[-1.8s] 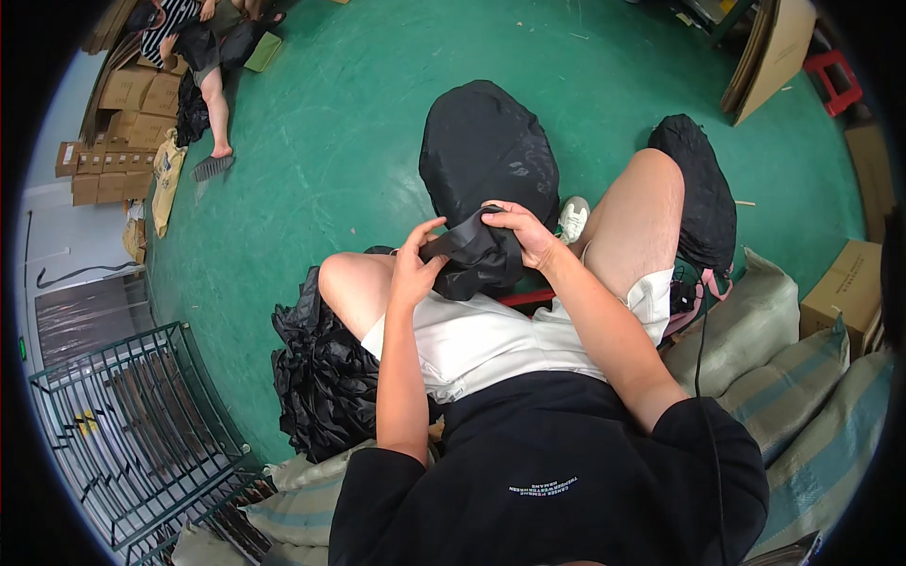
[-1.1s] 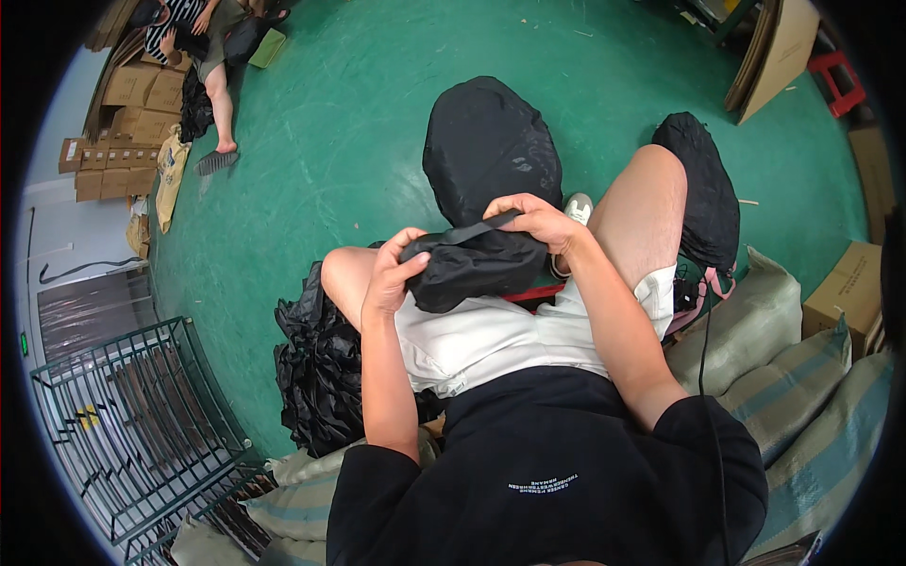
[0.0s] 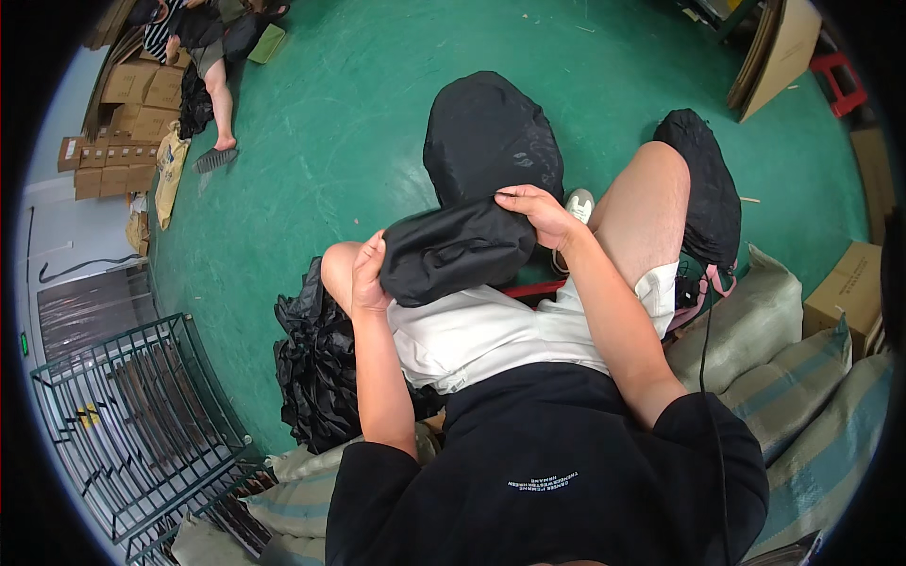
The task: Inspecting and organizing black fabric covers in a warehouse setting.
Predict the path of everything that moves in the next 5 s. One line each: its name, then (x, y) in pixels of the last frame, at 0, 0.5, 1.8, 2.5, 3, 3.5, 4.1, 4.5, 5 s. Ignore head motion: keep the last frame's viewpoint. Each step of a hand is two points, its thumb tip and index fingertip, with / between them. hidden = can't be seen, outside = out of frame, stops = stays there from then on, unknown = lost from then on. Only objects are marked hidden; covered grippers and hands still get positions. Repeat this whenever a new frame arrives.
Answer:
black fabric cover: (457, 252) (476, 254) (460, 219) (474, 210) (451, 224) (477, 220) (463, 131) (416, 1) (484, 123)
left hand: (381, 238)/(399, 227) (426, 274)/(436, 235) (346, 257)/(370, 215) (392, 236)/(377, 216) (336, 245)/(375, 207) (416, 238)/(426, 222) (409, 129)/(417, 132) (346, 4)/(356, 18) (451, 144)/(452, 156)
right hand: (499, 196)/(488, 201) (520, 184)/(500, 186) (564, 167)/(528, 163) (544, 173)/(510, 162) (553, 160)/(508, 161) (550, 164)/(515, 155) (510, 115)/(498, 102) outside (517, 130)/(516, 137)

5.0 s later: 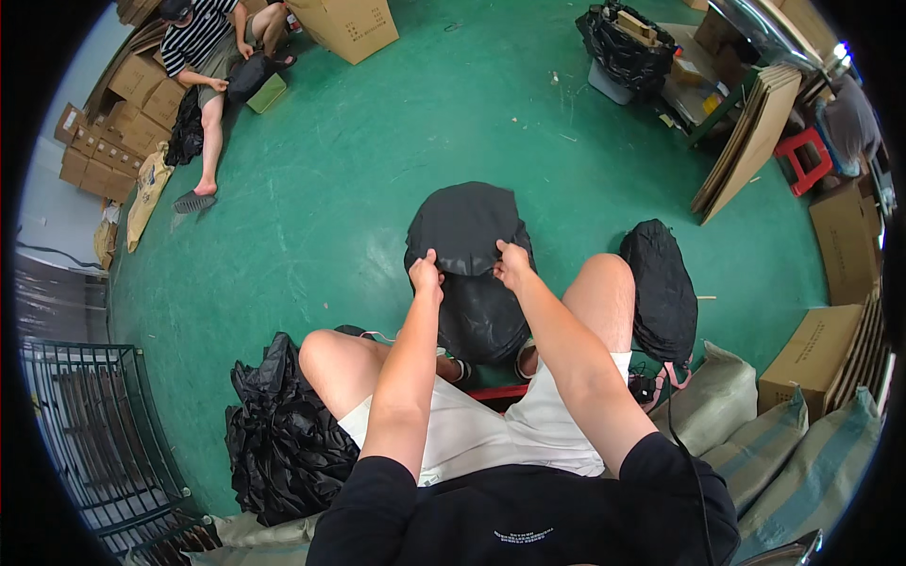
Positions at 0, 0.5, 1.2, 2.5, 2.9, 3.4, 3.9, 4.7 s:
black fabric cover: (466, 229) (483, 260) (476, 265) (476, 269) (475, 270) (480, 274) (474, 269) (471, 269)
left hand: (432, 246)/(432, 258) (460, 316)/(460, 326) (478, 314)/(477, 328) (479, 229)/(468, 196) (455, 217)/(430, 197) (513, 215)/(492, 186) (446, 272)/(414, 277) (439, 308)/(427, 322)
right hand: (496, 240)/(494, 246) (527, 309)/(527, 313) (537, 297)/(539, 308) (522, 306)/(524, 318) (518, 312)/(522, 326) (519, 316)/(522, 329) (520, 311)/(525, 323) (512, 309)/(522, 321)

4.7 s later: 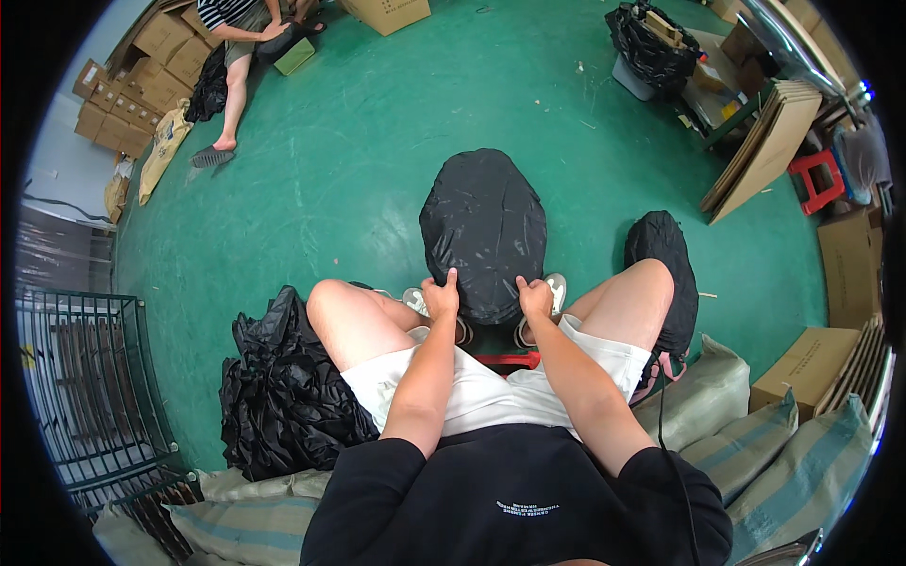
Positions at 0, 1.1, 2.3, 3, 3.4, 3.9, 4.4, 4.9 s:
left hand: (448, 270)/(434, 283) (460, 282)/(446, 288) (455, 289)/(453, 302) (456, 291)/(455, 299) (459, 290)/(448, 288) (505, 342)/(490, 287) (505, 345)/(489, 292) (504, 332)/(490, 294)
right hand: (519, 278)/(527, 291) (526, 281)/(529, 291) (519, 291)/(522, 294) (520, 291)/(521, 295) (520, 295)/(520, 301) (526, 286)/(530, 292) (509, 298)/(508, 285) (505, 296)/(505, 282)

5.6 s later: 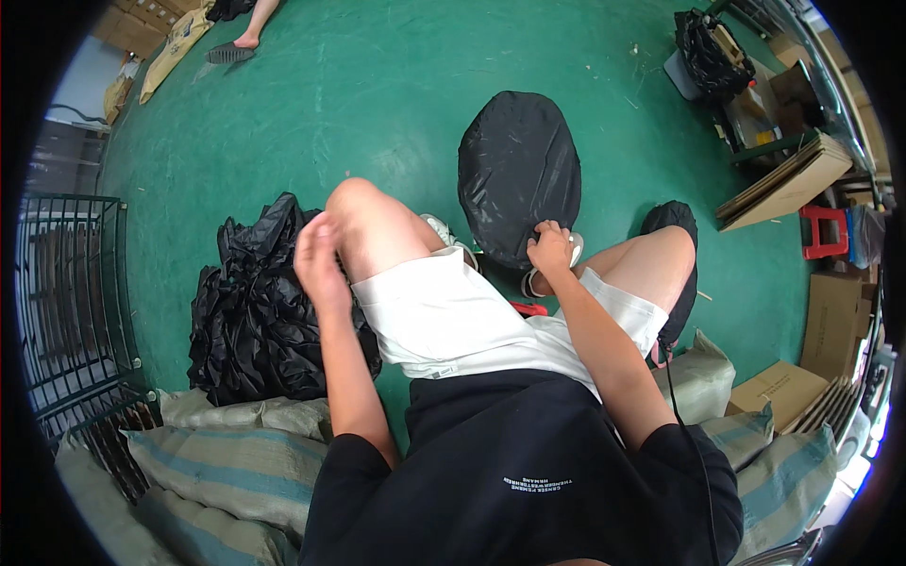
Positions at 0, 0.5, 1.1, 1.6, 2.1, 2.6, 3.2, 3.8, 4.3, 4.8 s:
black fabric cover: hidden hidden (312, 299) (299, 312) (292, 302) (424, 144) (541, 236) (515, 227) (509, 220) (524, 255)
left hand: (326, 227)/(328, 214) (367, 292)/(365, 292) (331, 315)/(306, 331) (303, 325)/(308, 325) (263, 304)/(269, 302) (465, 256)/(470, 254) (515, 273)/(510, 249) (466, 229)/(459, 203) (539, 274)/(549, 254) (500, 229)/(491, 214)
right hand: (533, 242)/(538, 230) (532, 249)/(536, 234) (535, 256)/(538, 237) (533, 255)/(538, 237) (532, 252)/(537, 235) (525, 236)/(524, 237) (587, 229)/(567, 218) (587, 207)/(562, 200) (545, 233)/(544, 219) (552, 234)/(542, 226)

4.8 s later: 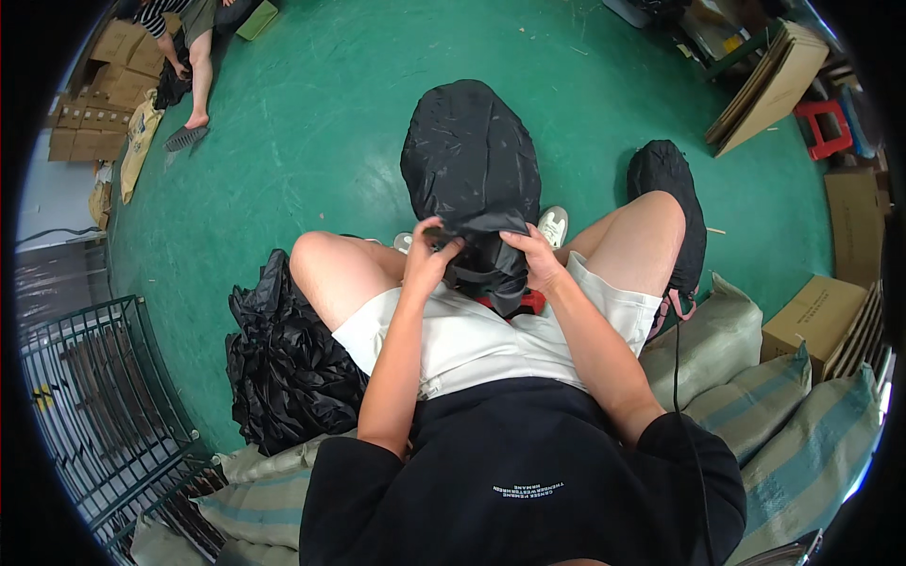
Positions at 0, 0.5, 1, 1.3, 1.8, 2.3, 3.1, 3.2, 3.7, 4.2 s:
black fabric cover: (486, 258) (480, 215) (484, 207) (466, 231) (459, 238) (457, 257) (478, 233) (468, 226) (469, 237) (494, 219)
left hand: (457, 238)/(446, 224) (457, 228)/(463, 225) (484, 252)/(472, 257) (389, 232)/(378, 243) (403, 239)/(387, 227) (385, 233)/(414, 235) (370, 263)/(399, 224) (368, 256)/(395, 217) (423, 247)/(428, 231) (456, 234)/(471, 230)
right hand: (503, 231)/(493, 224) (496, 227)/(519, 207) (499, 235)/(498, 218) (533, 203)/(526, 194) (518, 215)/(515, 206) (517, 241)/(502, 214) (591, 215)/(543, 199) (572, 217)/(532, 207) (510, 211)/(494, 203) (530, 222)/(502, 205)

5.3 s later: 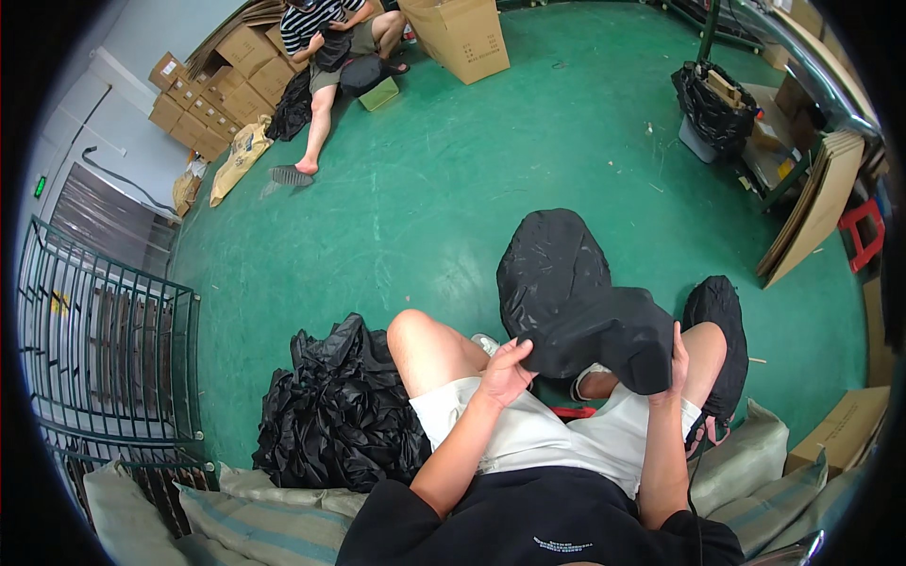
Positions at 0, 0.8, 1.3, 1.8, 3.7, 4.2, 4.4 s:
black fabric cover: (602, 337) (560, 279) (544, 186) (552, 271) (553, 296) (526, 286) (558, 296)
red plastic stool: (573, 413) (573, 413) (573, 413) (573, 413) (537, 417) (514, 391) (534, 384)
left hand: (529, 344)/(541, 328) (496, 254)/(509, 253) (487, 191)/(496, 192) (509, 287)/(509, 292) (564, 443)/(564, 449) (570, 413)/(572, 409) (587, 405)/(581, 399)
right hand: (678, 324)/(652, 313) (636, 262)/(627, 262) (610, 193)/(600, 191) (600, 284)/(601, 290) (584, 342)/(587, 353) (562, 330)/(565, 337) (591, 337)/(591, 343)

